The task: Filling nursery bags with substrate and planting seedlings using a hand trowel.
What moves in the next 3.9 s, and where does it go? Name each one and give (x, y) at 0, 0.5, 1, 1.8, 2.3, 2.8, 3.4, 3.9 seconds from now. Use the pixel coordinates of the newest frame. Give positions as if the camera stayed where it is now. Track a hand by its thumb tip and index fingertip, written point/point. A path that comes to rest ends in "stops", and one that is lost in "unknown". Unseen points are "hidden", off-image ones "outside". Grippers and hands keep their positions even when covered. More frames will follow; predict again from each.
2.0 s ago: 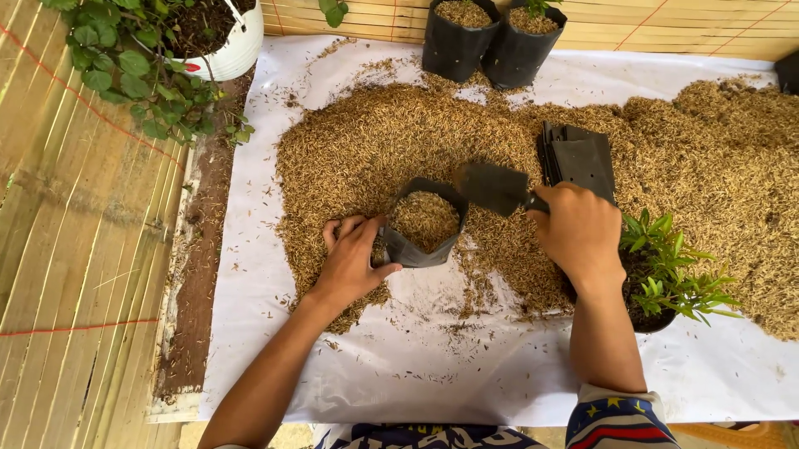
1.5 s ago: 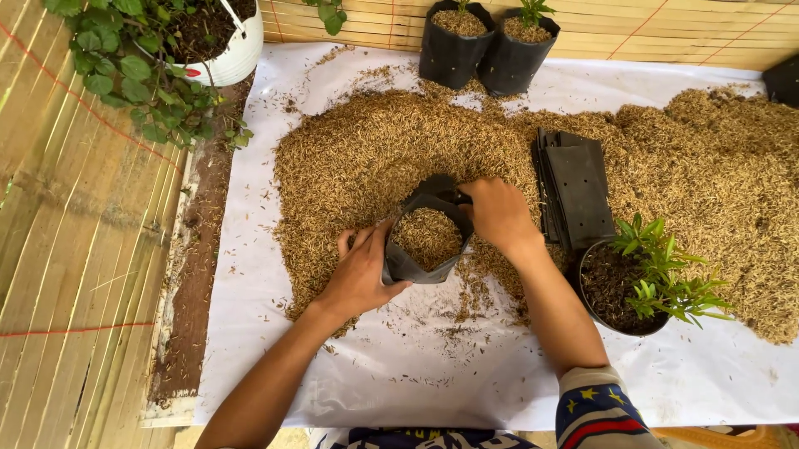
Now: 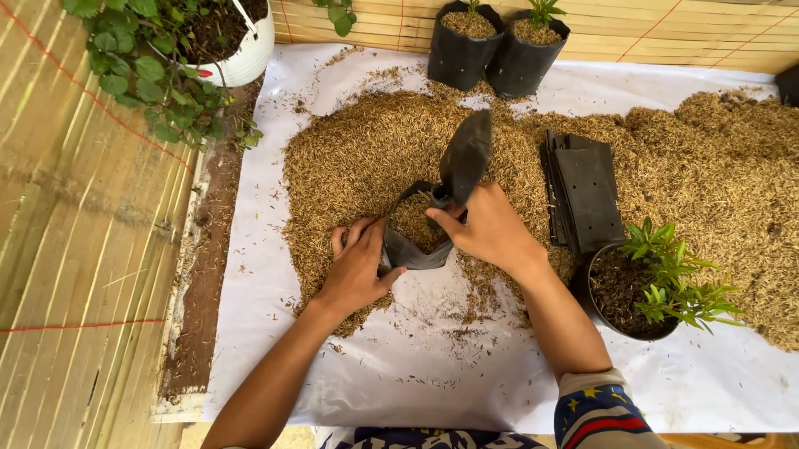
black hand trowel: (462, 165) (466, 167) (481, 191) (438, 180) (488, 154) (492, 194) (476, 167) (499, 203)
left hand: (401, 270)/(386, 222) (403, 271)/(386, 223) (409, 271)/(396, 213) (427, 278)/(395, 214) (413, 274)/(389, 217) stops
right hand: (434, 213)/(436, 210) (425, 194)/(424, 188) (439, 218)/(445, 217) (399, 224)/(398, 216) (438, 187)/(439, 180) (439, 227)/(441, 216) (420, 195)/(424, 190) (445, 220)/(449, 213)

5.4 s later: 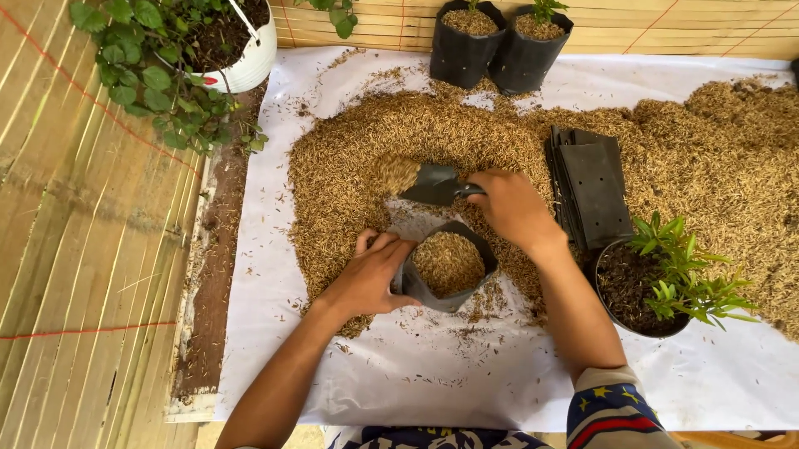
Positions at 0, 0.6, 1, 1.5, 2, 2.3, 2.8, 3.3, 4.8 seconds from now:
black hand trowel: (439, 187) (489, 153) (511, 186) (485, 185) (452, 203) (507, 188) (447, 179) (508, 177) (542, 167)
black plastic nursery bag: (446, 266) (431, 231) (426, 232) (424, 234) (419, 236) (428, 232) (423, 237) (429, 231) (431, 231)
left hand: (422, 307)/(418, 250) (410, 276)/(394, 221) stops
right hand: (473, 198)/(469, 196) (532, 174)/(530, 157) (449, 219)/(442, 205) (427, 210)/(422, 199) (419, 244)/(417, 241) (457, 218)/(455, 211) (406, 215)/(403, 209) (458, 201)/(457, 202) (472, 189)/(466, 184)

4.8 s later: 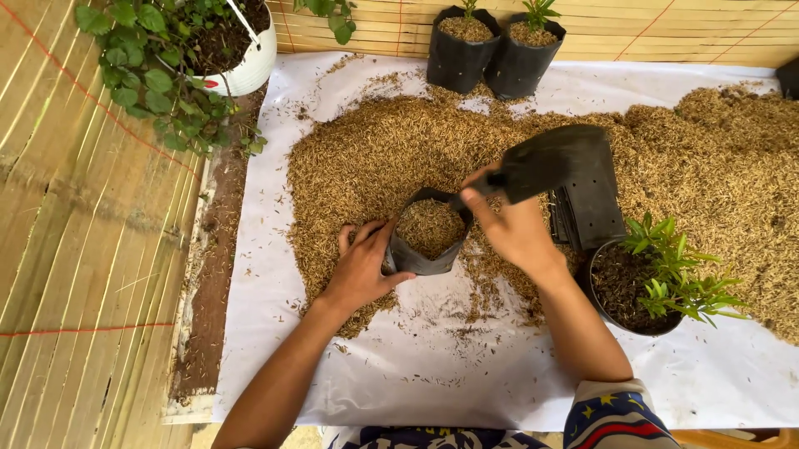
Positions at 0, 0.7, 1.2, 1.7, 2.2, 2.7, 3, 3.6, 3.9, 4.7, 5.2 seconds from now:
black hand trowel: (537, 167) (477, 217) hidden hidden hidden hidden hidden hidden (477, 224) stops
left hand: (410, 278)/(395, 220) (412, 275)/(393, 214) (438, 281)/(428, 228) (436, 279)/(420, 238) (437, 276)/(418, 239) (435, 288)/(431, 240) (434, 276)/(421, 244) (434, 273)/(427, 240) (434, 272)/(429, 239) (443, 273)/(432, 241) (446, 274)/(436, 237)
right hand: (469, 189)/(463, 185) (482, 242)/(487, 226) (465, 244)/(441, 229) (452, 239)/(443, 244) (450, 244)/(438, 245) (447, 244)/(444, 248) (449, 243)/(450, 253) (452, 243)/(445, 245) (511, 254)/(496, 241) (669, 328)/(661, 312) (650, 317)/(650, 318)

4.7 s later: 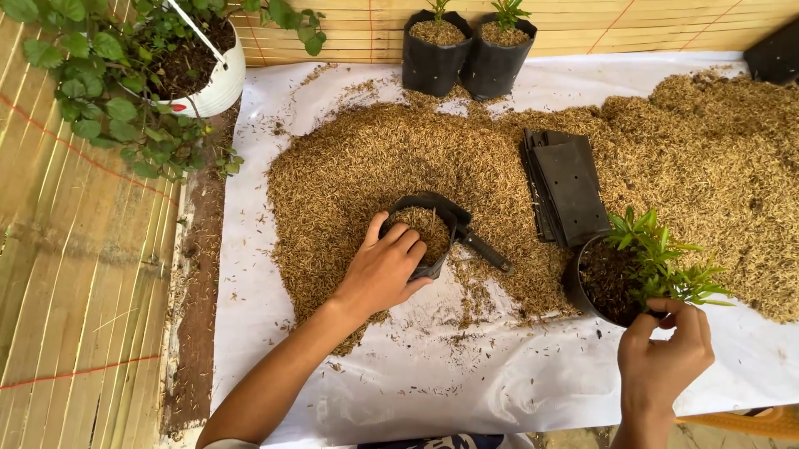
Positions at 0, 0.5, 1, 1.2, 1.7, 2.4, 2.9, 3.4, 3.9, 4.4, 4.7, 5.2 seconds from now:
small green seedling: (649, 289) (645, 285) (641, 282) (651, 286) (633, 238) (408, 224) (404, 242) (417, 231) (405, 226) (415, 231) (414, 235) (417, 240)
left hand: (432, 282)/(419, 251) (436, 283)/(423, 246) (437, 280)/(421, 245) (433, 284)/(421, 246) (424, 286)/(411, 249) (404, 278)/(399, 255) (407, 278)/(403, 257) (414, 279)/(409, 247) (415, 280)/(410, 247) (419, 279)/(408, 244) (418, 279)/(403, 236) (387, 267)/(393, 264)
right hand: (659, 321)/(651, 306) (641, 311)/(641, 311) (624, 297)/(631, 321) (630, 299)/(636, 307) (596, 244)/(603, 236) (423, 232)/(417, 222) (423, 238)/(417, 231) (455, 222)/(433, 214) (439, 233)/(433, 228) (443, 232)/(430, 232) (443, 225)/(426, 227) (466, 244)/(446, 242)

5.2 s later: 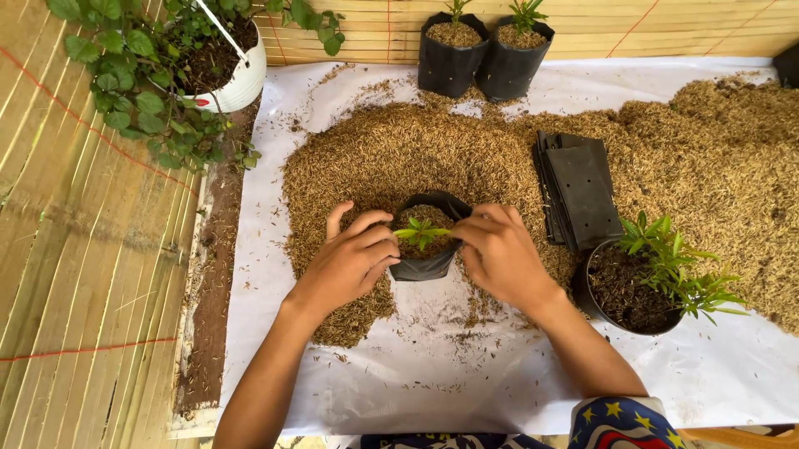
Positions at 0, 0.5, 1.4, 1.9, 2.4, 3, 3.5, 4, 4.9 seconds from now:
black hand trowel: (459, 208) (475, 227) (458, 206) (455, 181) (474, 193) (469, 203) (413, 194) (421, 182) (464, 203)
left hand: (394, 263)/(400, 260) (417, 284)/(410, 232) (415, 290)/(394, 226) (427, 286)/(398, 204) (436, 285)/(414, 227) (423, 295)/(389, 218) (342, 217)/(306, 198) (375, 235)/(348, 190) (388, 250)/(349, 190)
right hand: (472, 244)/(453, 241) (489, 263)/(492, 246) (471, 230)/(475, 216) (483, 186)/(481, 178) (524, 198)/(520, 180) (512, 218)/(510, 214) (463, 212)/(439, 195) (470, 187)/(463, 175) (511, 215)/(505, 212)

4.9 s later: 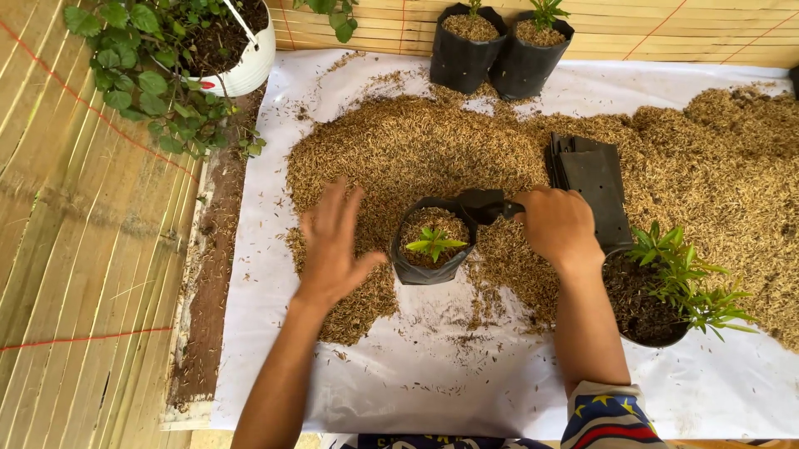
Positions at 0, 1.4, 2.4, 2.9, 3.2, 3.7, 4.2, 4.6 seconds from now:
small green seedling: (433, 242) (433, 242) (425, 230) (436, 234) (434, 233) (434, 231) (437, 221) (435, 223)
left hand: (397, 249)/(359, 184) (399, 261)/(389, 241) (439, 272)/(424, 257) (437, 282)/(426, 245) (439, 286)/(427, 240) (443, 292)/(435, 241) (438, 288)/(431, 231) (440, 282)/(427, 237)
right hand: (523, 218)/(516, 214) (527, 226)/(526, 217) (478, 258)/(454, 244) (472, 254)/(450, 254) (461, 241)/(441, 225) (460, 257)/(448, 251) (448, 241)/(446, 233) (446, 238)/(443, 234)

